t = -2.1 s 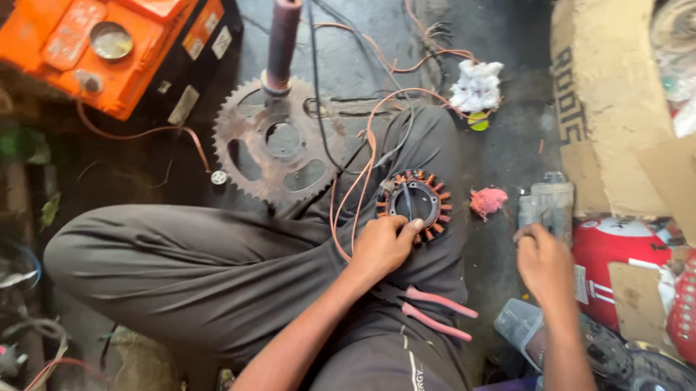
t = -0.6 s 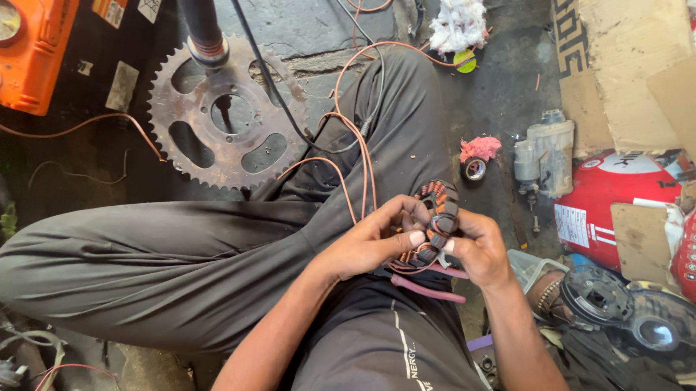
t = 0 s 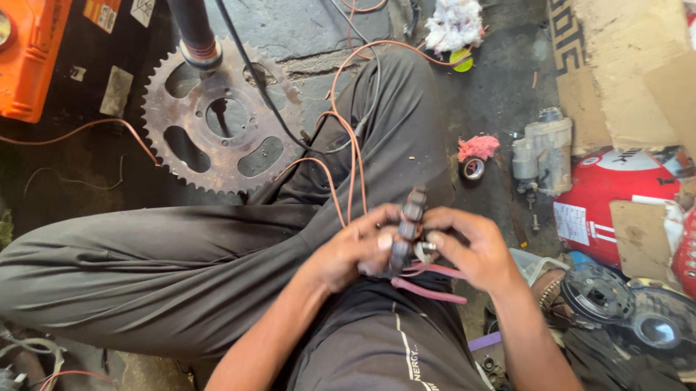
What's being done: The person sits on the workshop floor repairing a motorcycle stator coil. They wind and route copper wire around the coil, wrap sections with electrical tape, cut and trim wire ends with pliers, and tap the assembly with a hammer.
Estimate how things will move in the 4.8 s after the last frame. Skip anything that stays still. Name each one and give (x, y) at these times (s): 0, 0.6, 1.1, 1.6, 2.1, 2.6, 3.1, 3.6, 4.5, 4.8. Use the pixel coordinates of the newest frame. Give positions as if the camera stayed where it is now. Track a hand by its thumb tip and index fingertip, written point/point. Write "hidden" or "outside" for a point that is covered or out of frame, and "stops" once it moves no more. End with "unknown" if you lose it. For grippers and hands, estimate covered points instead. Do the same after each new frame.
stator coil with copper windings and orange leads: (407, 231) (373, 265) (352, 278) (327, 302) (331, 333) (398, 222) (378, 282) (347, 321) (310, 339) (309, 326)
left hand: (389, 241)/(410, 220) (359, 302)/(396, 254) (362, 334)/(383, 281) (375, 377)/(376, 324) (410, 382)/(410, 367) (331, 338)/(320, 231) (403, 319)/(380, 229) (372, 328)/(347, 248) (346, 336)/(329, 264) (331, 302)/(320, 256)
right hand: (431, 240)/(428, 235) (429, 281)/(430, 272) (439, 309)/(420, 281) (438, 351)/(444, 319) (469, 316)/(426, 272) (489, 253)/(471, 222) (427, 296)/(419, 271) (413, 325)/(422, 302) (382, 307)/(363, 284) (373, 276)/(358, 190)

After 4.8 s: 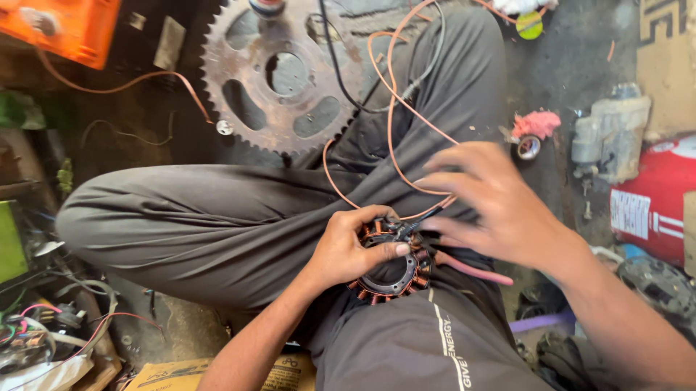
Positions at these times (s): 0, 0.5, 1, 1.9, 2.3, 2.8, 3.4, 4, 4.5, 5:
stator coil with copper windings and orange leads: (389, 262) (377, 246) (381, 276) (381, 318) (383, 318) (378, 323) (361, 300) (353, 287) (347, 275) (344, 275)
pink-handled pliers: (462, 266) (454, 248) (548, 242) (519, 260) (476, 263) (477, 268) (471, 269) (462, 263) (451, 255) (443, 256)
left hand: (404, 250)/(396, 224) (389, 230)/(380, 198) (397, 267)/(389, 228) (401, 314)/(410, 264) (409, 320)/(417, 264) (407, 331)/(411, 266) (381, 301)/(375, 247) (370, 291)/(362, 234) (365, 270)/(352, 215) (354, 274)/(347, 219)
right hand: (438, 233)/(437, 192) (489, 273)/(472, 244) (612, 256)/(547, 234) (536, 288)/(510, 267) (515, 276)/(481, 252) (530, 275)/(487, 252) (509, 282)/(487, 256) (496, 278)/(479, 255) (493, 279)/(474, 256) (485, 281)/(464, 257)

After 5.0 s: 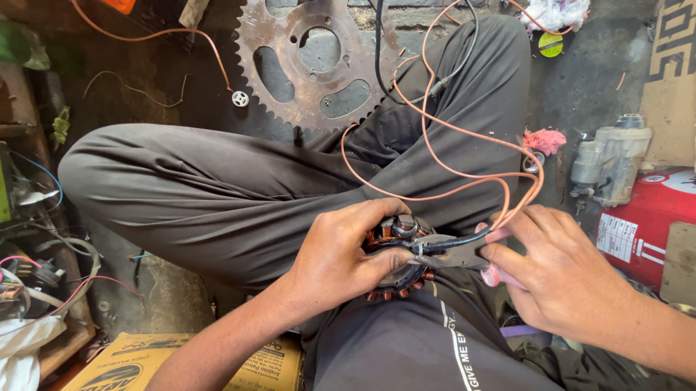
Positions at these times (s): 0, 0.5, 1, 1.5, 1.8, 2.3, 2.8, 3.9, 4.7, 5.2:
stator coil with copper windings and orange leads: (394, 258) (391, 257) (387, 255) (387, 247) (387, 232) (395, 205) (397, 229) (370, 157) (377, 191) (388, 184)
pink-handled pliers: (473, 252) (468, 255) (464, 261) (461, 256) (464, 239) (468, 225) (471, 225) (445, 157) (480, 162) (485, 160)
left hand: (402, 259)/(401, 210) (400, 258)/(396, 208) (395, 261)/(394, 212) (395, 251)/(391, 207) (397, 235)/(387, 188) (406, 217)/(390, 172) (408, 227)/(395, 180) (365, 154)/(373, 146) (387, 173)/(378, 137) (404, 171)/(387, 128)
right hand: (506, 278)/(492, 255) (504, 279)/(487, 254) (505, 286)/(485, 251) (503, 286)/(484, 247) (494, 270)/(484, 240) (494, 267)/(486, 225) (495, 246)/(495, 225) (456, 158)/(462, 142) (501, 195)/(485, 156) (496, 182)/(490, 153)

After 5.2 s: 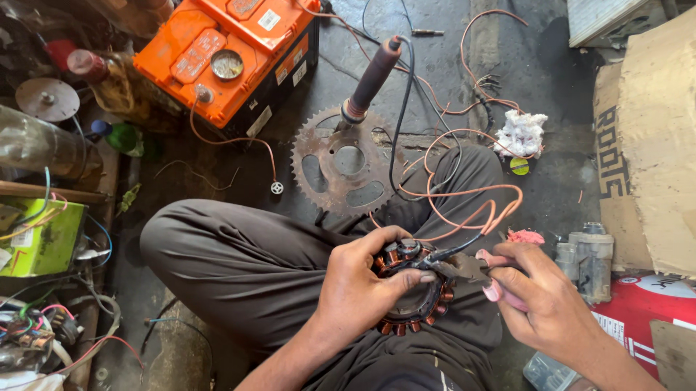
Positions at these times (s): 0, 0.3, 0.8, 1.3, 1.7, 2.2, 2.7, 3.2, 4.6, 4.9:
stator coil with copper windings and orange leads: (411, 287) (407, 285) (415, 298) (413, 304) (399, 298) (406, 282) (409, 279) (409, 278) (418, 286) (418, 289)
pink-handled pliers: (484, 273) (482, 272) (498, 305) (508, 304) (497, 310) (477, 324) (472, 330) (476, 323) (486, 316) (483, 318)
left hand: (424, 278)/(411, 245) (423, 280)/(407, 242) (430, 319)/(418, 268) (429, 329)/(424, 276) (414, 298)/(411, 279) (417, 296)/(405, 263) (424, 294)/(409, 260) (427, 295)/(411, 258) (434, 307)/(420, 263) (429, 311)/(420, 266)
right hand: (494, 292)/(487, 268) (495, 290)/(492, 263) (510, 322)/(511, 279) (523, 322)/(512, 273) (518, 349)/(497, 306) (484, 354)/(485, 317) (475, 356)/(477, 325) (484, 338)/(504, 297) (495, 330)/(495, 278) (494, 331)/(495, 286)

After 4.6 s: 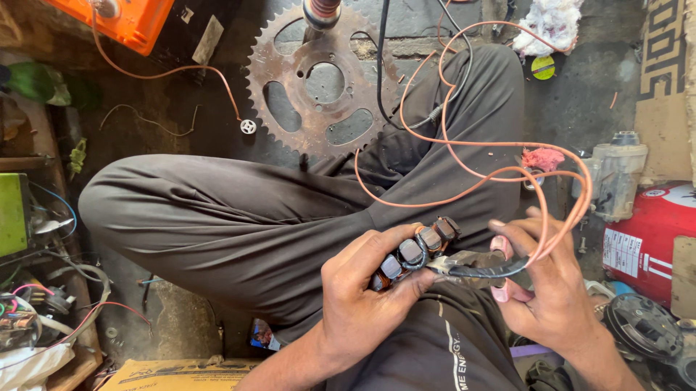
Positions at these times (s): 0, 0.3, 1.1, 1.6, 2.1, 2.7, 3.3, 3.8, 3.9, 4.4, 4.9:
stator coil with copper windings and orange leads: (413, 253) (414, 255) (423, 337) (421, 275) (421, 296) (421, 326) (420, 323) (412, 321) (412, 321) (420, 324) (416, 326)
pink-handled pliers: (492, 268) (488, 268) (506, 288) (495, 262) (501, 276) (508, 294) (490, 286) (487, 283) (486, 284) (491, 290) (484, 299)
left hand: (432, 275)/(416, 227) (427, 278)/(416, 230) (442, 339)/(453, 296) (426, 288)/(439, 263) (443, 225)/(446, 206) (457, 298)/(446, 282) (445, 308)/(432, 286) (441, 299)/(418, 289) (441, 303)/(419, 290) (449, 321)/(424, 299) (440, 319)/(425, 297)
right hand: (500, 280)/(504, 230) (499, 278)/(503, 235) (526, 300)/(521, 282) (489, 288)/(483, 268) (510, 235)/(489, 213) (529, 316)/(517, 290) (505, 298)/(491, 278) (506, 294)/(499, 275) (508, 295)/(498, 277) (510, 299)/(490, 276) (505, 312)/(492, 288)

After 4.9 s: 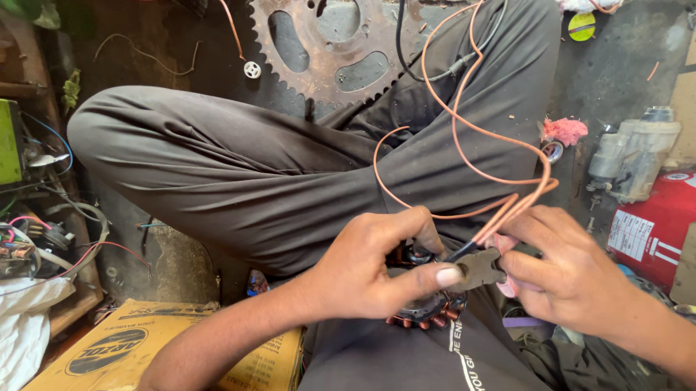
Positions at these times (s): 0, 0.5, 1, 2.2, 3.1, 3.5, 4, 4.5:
stator coil with copper windings and orange leads: (422, 285) (420, 284) (417, 283) (408, 287) (411, 288) (404, 270) (435, 333) (442, 352)
pink-handled pliers: (492, 266) (493, 274) (493, 275) (486, 273) (484, 278) (502, 228) (477, 241) (458, 235)
left hand: (449, 278)/(434, 256) (426, 299)/(445, 263) (423, 299)/(444, 263) (427, 321)/(439, 281) (421, 308)/(436, 266) (427, 267)/(424, 217) (447, 388)/(442, 310) outside/(444, 320)
right hand: (511, 280)/(502, 255) (514, 283)/(504, 264) (515, 281)/(503, 260) (482, 273)/(489, 225) (502, 278)/(489, 243) (519, 256)/(523, 213) (501, 281)/(483, 249) outside/(449, 308)

